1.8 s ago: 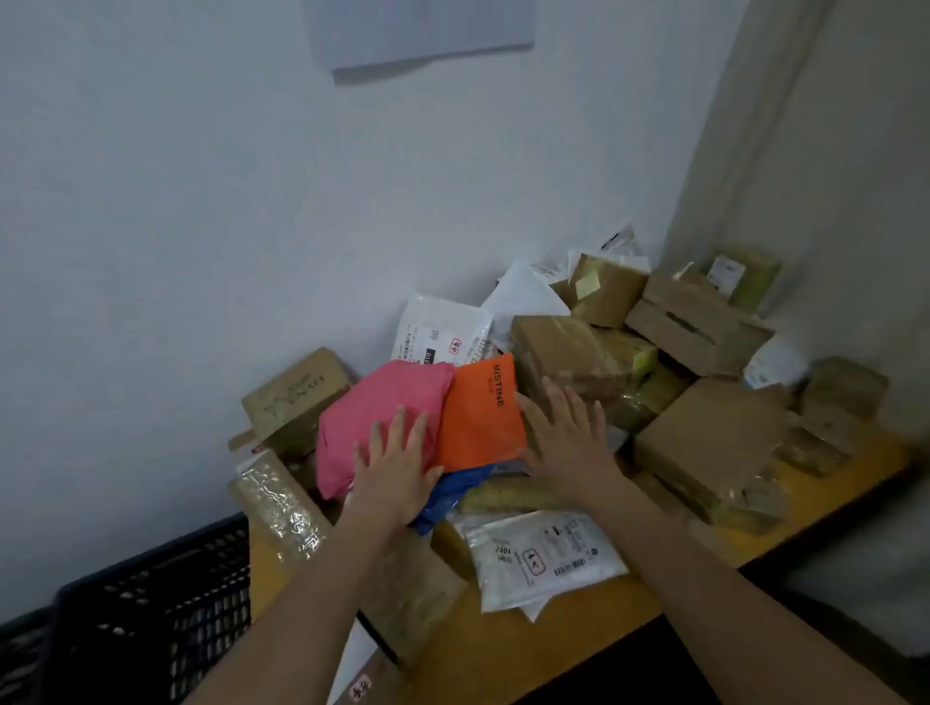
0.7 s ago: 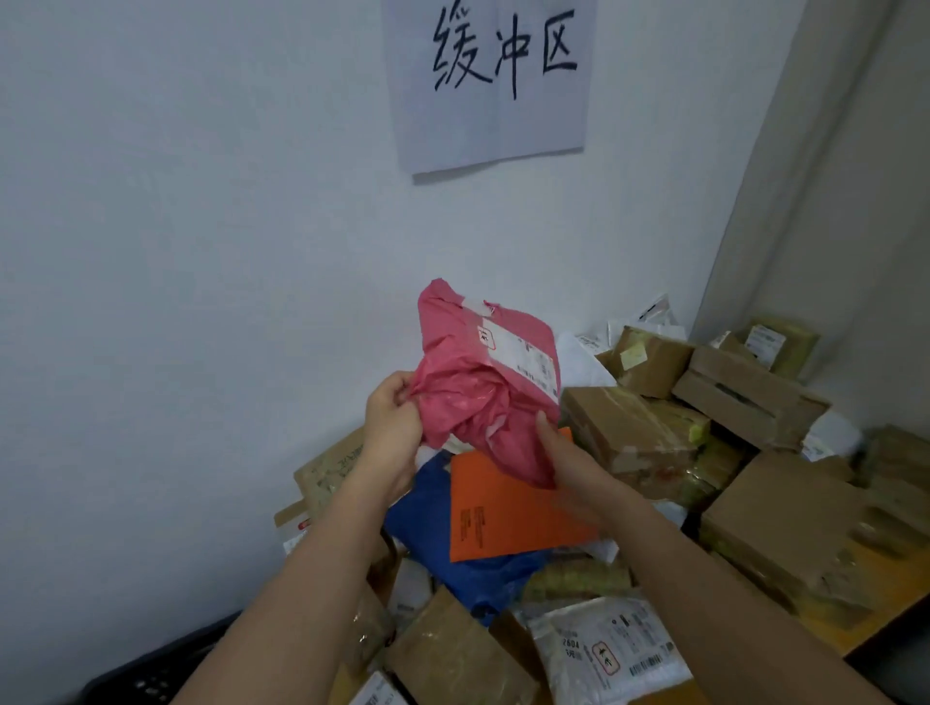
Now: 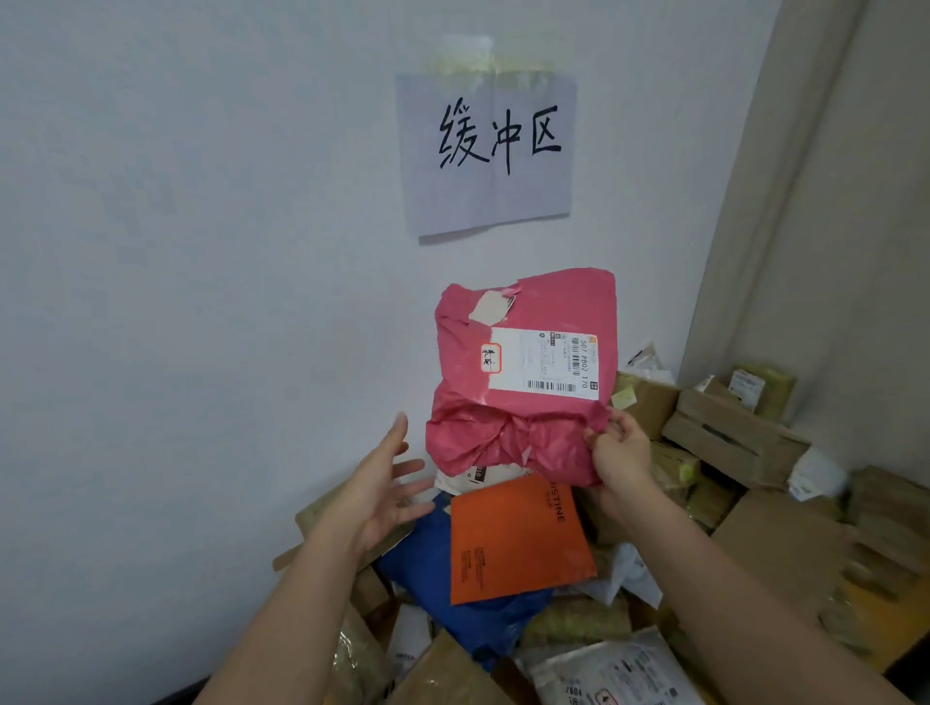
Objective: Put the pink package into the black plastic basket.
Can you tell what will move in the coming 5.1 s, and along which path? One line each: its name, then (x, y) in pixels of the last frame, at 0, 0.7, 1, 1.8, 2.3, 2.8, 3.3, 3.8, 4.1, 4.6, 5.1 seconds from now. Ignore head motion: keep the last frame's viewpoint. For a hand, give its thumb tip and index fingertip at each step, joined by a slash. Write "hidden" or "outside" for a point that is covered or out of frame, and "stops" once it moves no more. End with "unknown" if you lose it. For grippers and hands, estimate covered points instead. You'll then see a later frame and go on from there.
pink plastic mailer package: (526, 378) (486, 486) (435, 466) (375, 547) (179, 670) outside outside outside outside outside outside
left hand: (412, 419)/(419, 446) (444, 484)/(446, 472) (404, 476)/(395, 466) (321, 577)/(303, 579) outside/(6, 690) outside outside outside outside outside outside/(186, 691)
right hand: (586, 433)/(589, 410) (546, 439)/(542, 445) (513, 414)/(542, 403) (474, 538)/(459, 519) (315, 650)/(301, 620) outside outside outside outside outside outside/(223, 674)

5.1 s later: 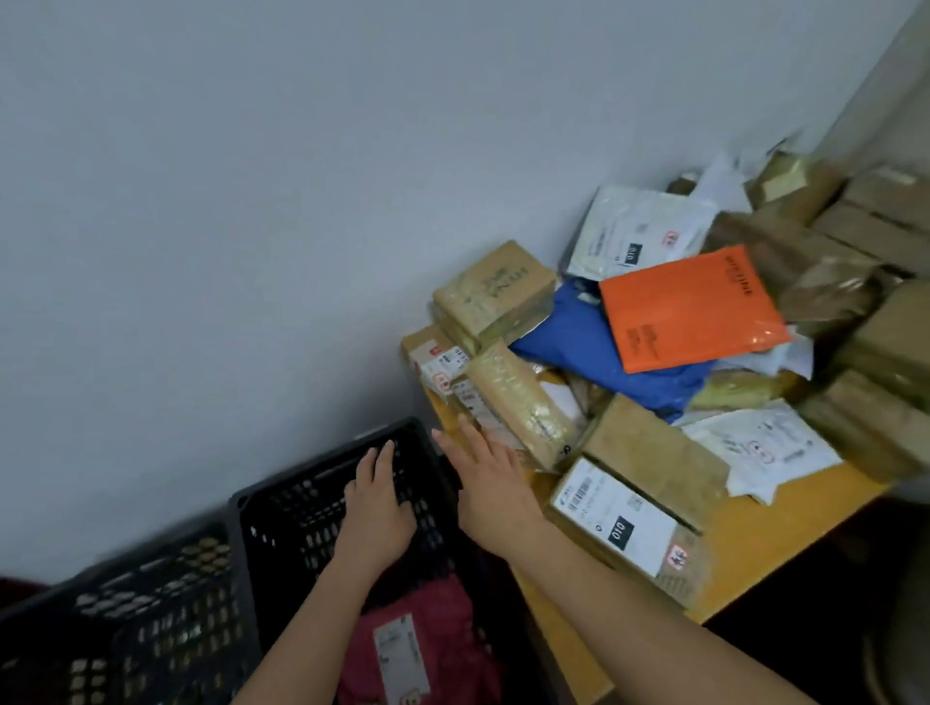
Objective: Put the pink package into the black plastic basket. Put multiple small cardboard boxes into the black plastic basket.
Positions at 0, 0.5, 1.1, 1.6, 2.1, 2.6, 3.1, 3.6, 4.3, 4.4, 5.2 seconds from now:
small narrow cardboard box with 010 label: (628, 531) (589, 527) (575, 533) (551, 544) (495, 535) (510, 541) (472, 558) (373, 533) (340, 547) (339, 549) (320, 560)
left hand: (406, 500)/(385, 441) (585, 503)/(542, 475) (585, 537)/(575, 532) (589, 581)/(590, 553) (508, 569)/(496, 545) (531, 556)/(513, 531) (481, 574)/(466, 552) (349, 575)/(349, 541) (341, 590)/(328, 564) stops
right hand: (466, 494)/(438, 422) (673, 526)/(648, 484) (667, 540)/(653, 522) (635, 582)/(611, 521) (580, 569)/(557, 519) (580, 589)/(559, 515) (538, 593)/(514, 520) (398, 560)/(397, 505) (361, 562)/(360, 529) (361, 565)/(357, 531) (364, 575)/(362, 529)

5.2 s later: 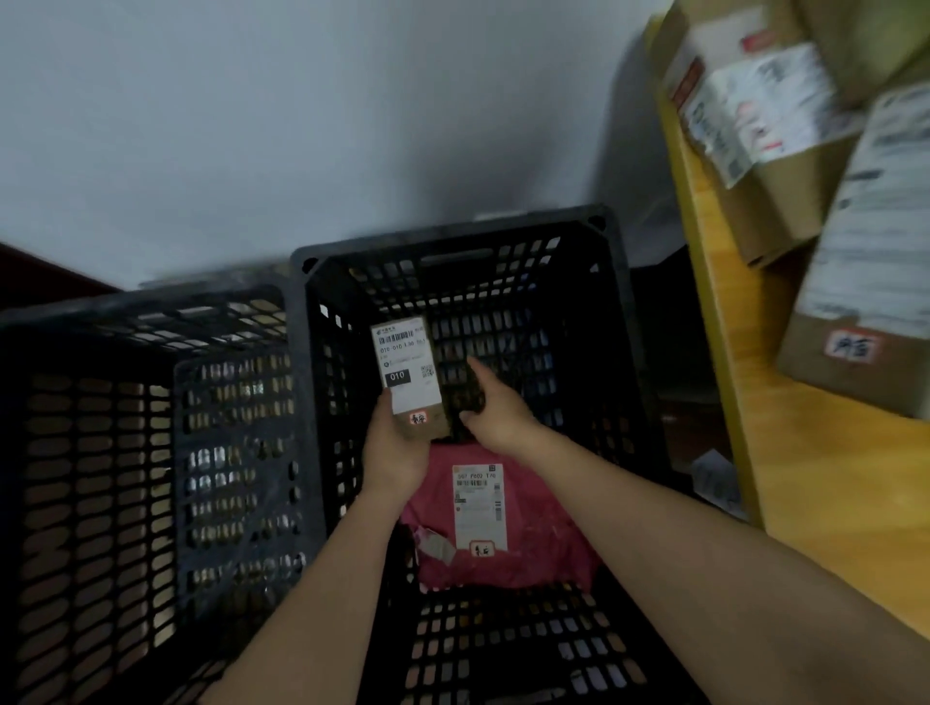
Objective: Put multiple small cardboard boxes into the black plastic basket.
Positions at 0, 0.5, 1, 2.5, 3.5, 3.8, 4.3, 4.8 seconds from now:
small taped cardboard box with long white label: (868, 254) (868, 254) (843, 252) outside (423, 267) (74, 446) (185, 451) (188, 410)
left hand: (425, 427)/(416, 388) (502, 409)/(478, 288) (833, 364)/(856, 169) unknown
right hand: (464, 416)/(472, 355) (571, 393)/(584, 251) outside unknown

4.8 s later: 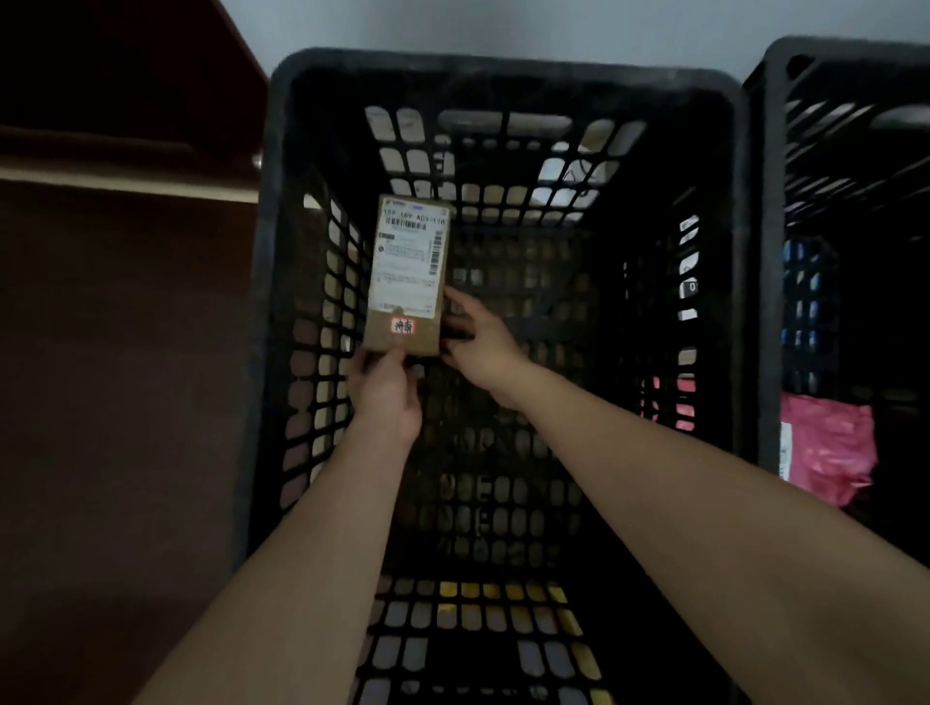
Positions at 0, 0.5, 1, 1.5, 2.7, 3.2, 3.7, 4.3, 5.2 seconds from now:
left hand: (408, 352)/(382, 338) (434, 383)/(426, 362) outside unknown
right hand: (447, 346)/(447, 288) (494, 380)/(500, 280) unknown

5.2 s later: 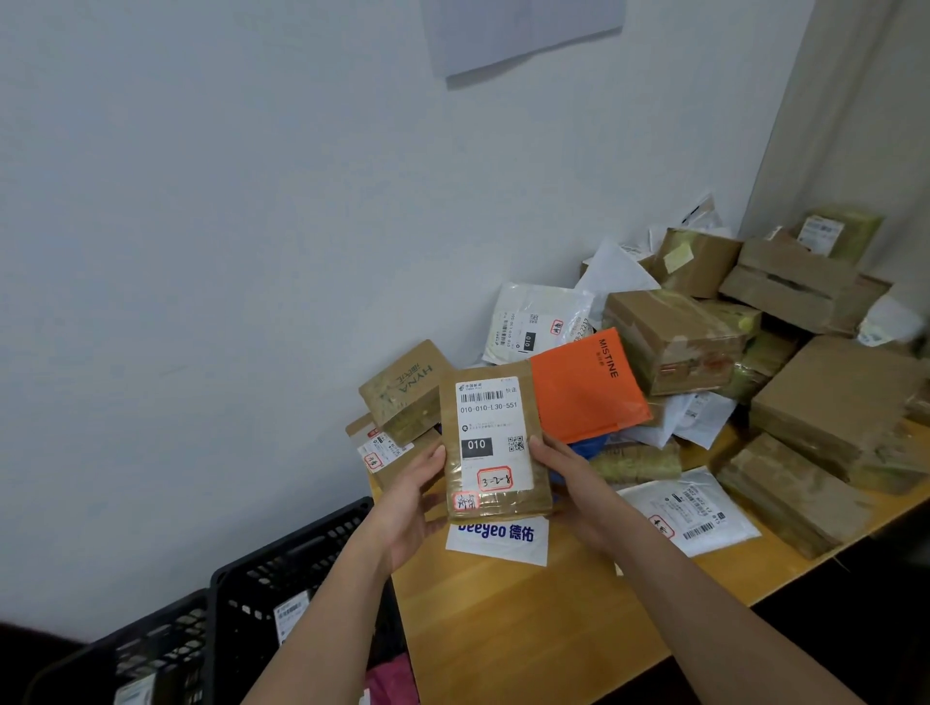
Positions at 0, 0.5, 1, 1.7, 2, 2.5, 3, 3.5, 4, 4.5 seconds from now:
wider taped cardboard box with 010 label: (494, 442) (465, 479) (298, 603) outside outside outside (180, 704) (160, 702) outside outside
left hand: (450, 448)/(464, 441) (426, 513)/(441, 511) (252, 673)/(274, 638) outside outside outside outside outside outside outside/(115, 649)
right hand: (518, 444)/(515, 435) (499, 472)/(492, 472) (336, 605)/(347, 566) outside outside outside outside/(221, 685) outside/(202, 682) outside outside/(134, 663)

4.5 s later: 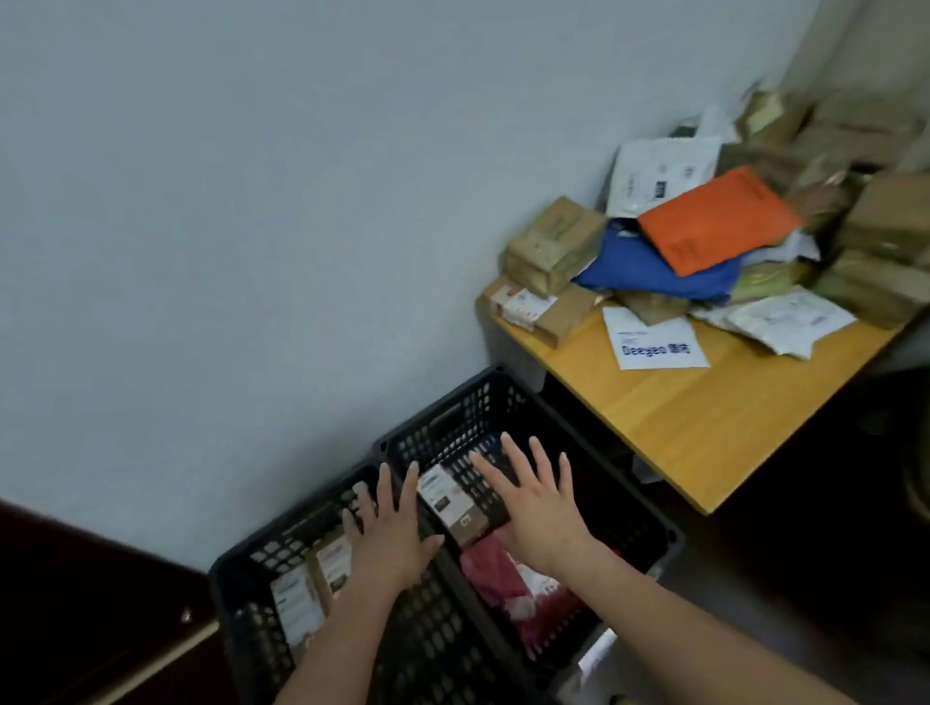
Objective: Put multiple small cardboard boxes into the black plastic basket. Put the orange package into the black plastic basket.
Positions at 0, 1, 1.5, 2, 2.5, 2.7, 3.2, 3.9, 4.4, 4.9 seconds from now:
orange MISTINE mailer package: (718, 219) (718, 219) (718, 219) (718, 218) (738, 144) (743, 133) (789, 124) (819, 105) (822, 53) (818, 71)
left hand: (442, 528)/(409, 458) (839, 333)/(824, 264) (750, 260)/(733, 213) (736, 247)/(726, 206) (723, 155)/(723, 156) (722, 114)/(732, 107) (753, 106)/(721, 100) (785, 91)/(790, 88) (784, 78)/(787, 81) (797, 112)/(790, 114)
right hand: (503, 515)/(475, 440) outside (887, 251)/(882, 196) (849, 237)/(834, 193) (826, 184)/(817, 142) (818, 146)/(814, 121) (838, 96)/(828, 79) (882, 49)/(875, 17) (859, 98)/(842, 93) (860, 117)/(858, 102)

